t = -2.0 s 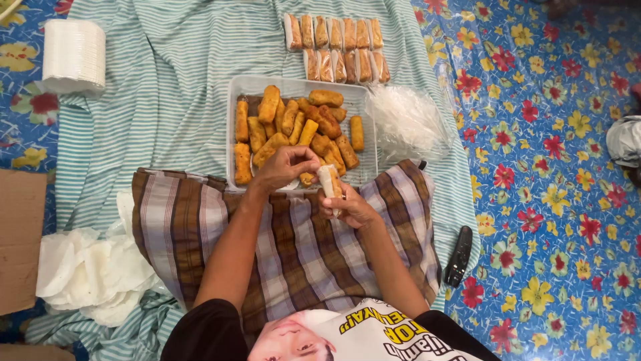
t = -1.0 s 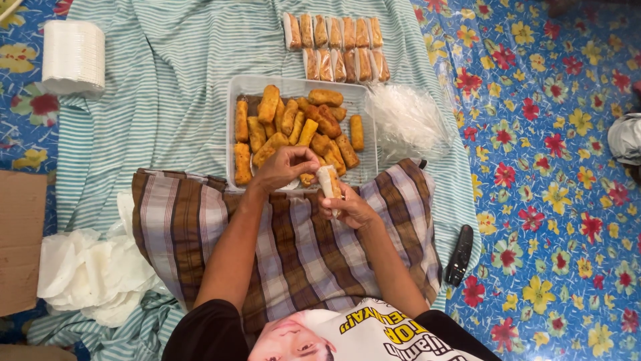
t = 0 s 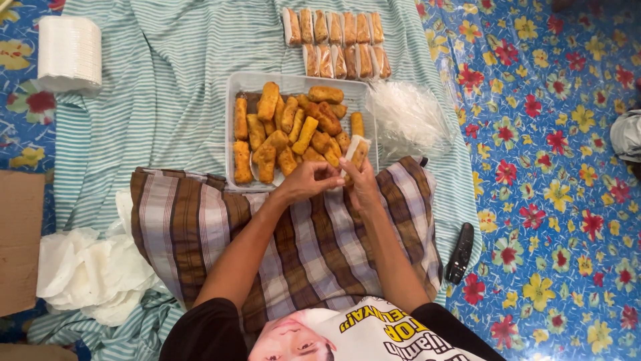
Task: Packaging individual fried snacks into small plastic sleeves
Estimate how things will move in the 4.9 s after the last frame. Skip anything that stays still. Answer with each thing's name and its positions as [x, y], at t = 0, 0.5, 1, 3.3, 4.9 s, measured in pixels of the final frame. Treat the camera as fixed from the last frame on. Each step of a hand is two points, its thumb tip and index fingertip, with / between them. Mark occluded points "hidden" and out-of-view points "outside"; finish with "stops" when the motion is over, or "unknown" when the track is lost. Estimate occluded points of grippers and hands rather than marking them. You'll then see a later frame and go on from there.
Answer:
fried snack in plastic sleeve: [355, 158] [339, 146] [329, 141] hidden [370, 31]
left hand: [344, 181]/[340, 178] [338, 164]/[333, 157] [328, 160]/[321, 153] [314, 132]/[312, 128] [306, 134]/[275, 117]
right hand: [339, 157]/[346, 146] [348, 142]/[343, 133] [332, 148]/[335, 133] unknown

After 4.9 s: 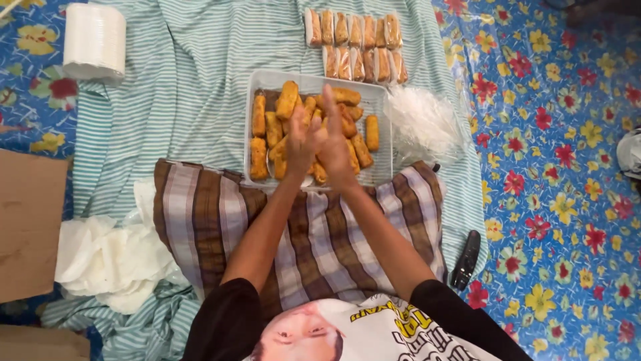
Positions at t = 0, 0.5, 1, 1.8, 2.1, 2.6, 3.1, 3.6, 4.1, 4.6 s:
left hand: [324, 125]/[296, 107] [310, 150]/[346, 121] [301, 150]/[318, 109] [324, 140]/[307, 110] [321, 139]/[300, 124] [325, 168]/[354, 130] [270, 140]/[281, 111] [314, 151]/[346, 125] [303, 131]/[311, 113] [297, 146]/[337, 120]
right hand: [325, 128]/[328, 95] [342, 141]/[350, 119] [335, 151]/[330, 108] [370, 130]/[333, 107] [274, 178]/[285, 128] [354, 135]/[357, 120] [297, 145]/[301, 107] [352, 134]/[353, 121] [334, 126]/[338, 91] [345, 138]/[344, 128]

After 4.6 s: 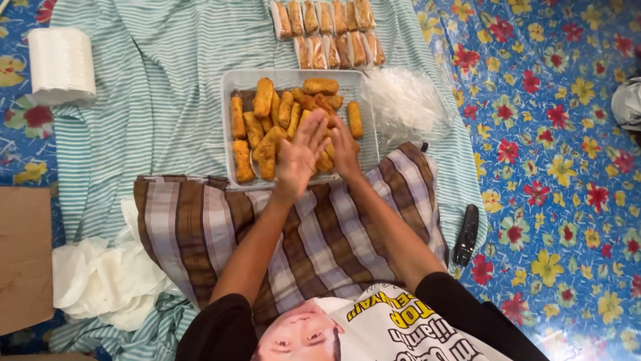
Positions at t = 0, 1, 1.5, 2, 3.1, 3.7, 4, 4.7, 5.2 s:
white paper liner: hidden hidden hidden hidden hidden hidden hidden [110, 208] [185, 132]
left hand: [277, 146]/[316, 114] [270, 133]/[313, 114] [324, 146]/[308, 112] [287, 167]/[294, 139] [295, 125]/[286, 127] [124, 179]/[135, 196] [134, 213]/[117, 224] [93, 216]/[97, 218] [167, 125]/[169, 127]
right hand: [331, 131]/[329, 121] [318, 139]/[313, 118] [361, 122]/[320, 109] [298, 169]/[300, 132] [385, 173]/[392, 154] [381, 176]/[392, 160] stops

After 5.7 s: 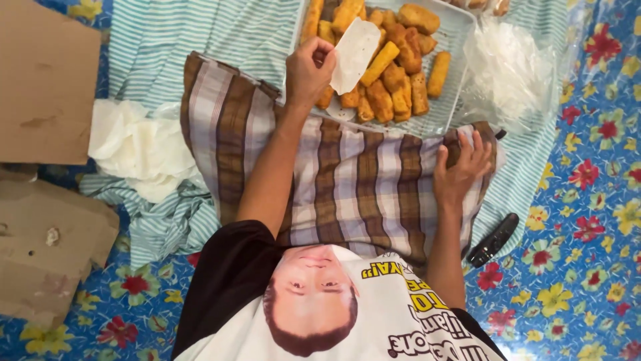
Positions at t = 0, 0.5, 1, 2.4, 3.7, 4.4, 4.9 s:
white paper liner: [354, 55] [366, 63] [361, 70] [328, 40] [326, 29] [334, 39] [354, 55]
breaded fried snack: [419, 18] [419, 18] [419, 18] [420, 21] [414, 10] [426, 8] [410, 51]
left hand: [333, 53]/[332, 55] [347, 59]/[345, 63] [366, 62]/[359, 55] [303, 22]/[312, 14] [311, 2]/outside [318, 14]/[322, 12] [353, 36]/[357, 37]
right hand: [441, 145]/[456, 134] [360, 94]/[369, 90] [359, 92]/[361, 92] [434, 27]/[441, 38] [423, 6]/[442, 8] [436, 3]/outside [421, 44]/[443, 17]

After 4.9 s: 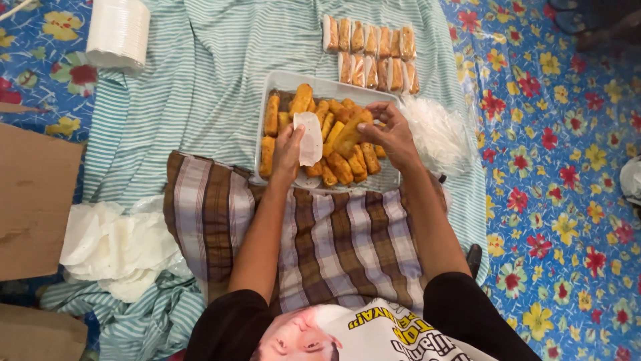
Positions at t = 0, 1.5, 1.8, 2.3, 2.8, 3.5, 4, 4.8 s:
white paper liner: [309, 138] [322, 155] [320, 154] [326, 160] [330, 152] [332, 149] [319, 135] [289, 126]
breaded fried snack: [352, 131] [329, 160] [327, 158] [328, 163] [333, 158] [330, 159] [315, 143] [290, 132]
left hand: [305, 125]/[309, 125] [324, 146]/[333, 145] [323, 152]/[330, 141] [327, 159]/[333, 144] [339, 171]/[333, 146] [332, 172]/[327, 146] [313, 156]/[312, 135] [288, 143]/[283, 124]
right hand: [359, 126]/[370, 106] [329, 148]/[335, 138] [334, 140]/[341, 132] [340, 154]/[338, 152] [348, 156]/[340, 159] [348, 157]/[337, 160] [351, 169]/[343, 167] [394, 187]/[387, 177]

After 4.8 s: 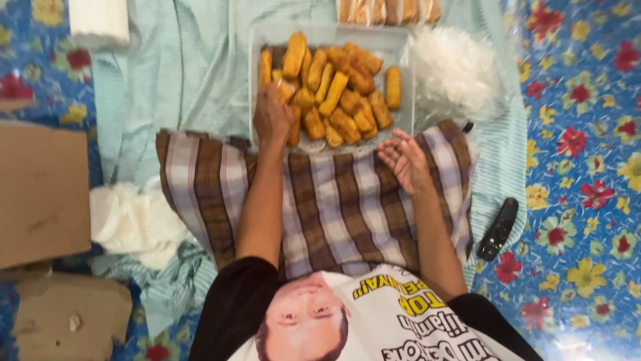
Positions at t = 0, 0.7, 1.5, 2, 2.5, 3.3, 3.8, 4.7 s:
white paper liner: [281, 86] [283, 89] [273, 100] stops
breaded fried snack: [283, 93] [280, 96] [273, 104] stops
clear empty plastic sleeve: hidden hidden hidden hidden hidden [518, 46] [518, 48] [516, 59]
left hand: [284, 106]/[275, 85] [280, 107]/[274, 98] [325, 113]/[316, 107] [336, 106]/[322, 73] [308, 102]/[311, 97] [308, 100]/[312, 97] [306, 101]/[311, 99] [307, 98]/[310, 94]
right hand: [403, 143]/[396, 131] [400, 141]/[394, 130] [375, 136]/[376, 118] [392, 99]/[326, 91] [480, 78]/[483, 69] [505, 72]/[506, 74] [503, 77]/[501, 81] [513, 79]/[510, 83]

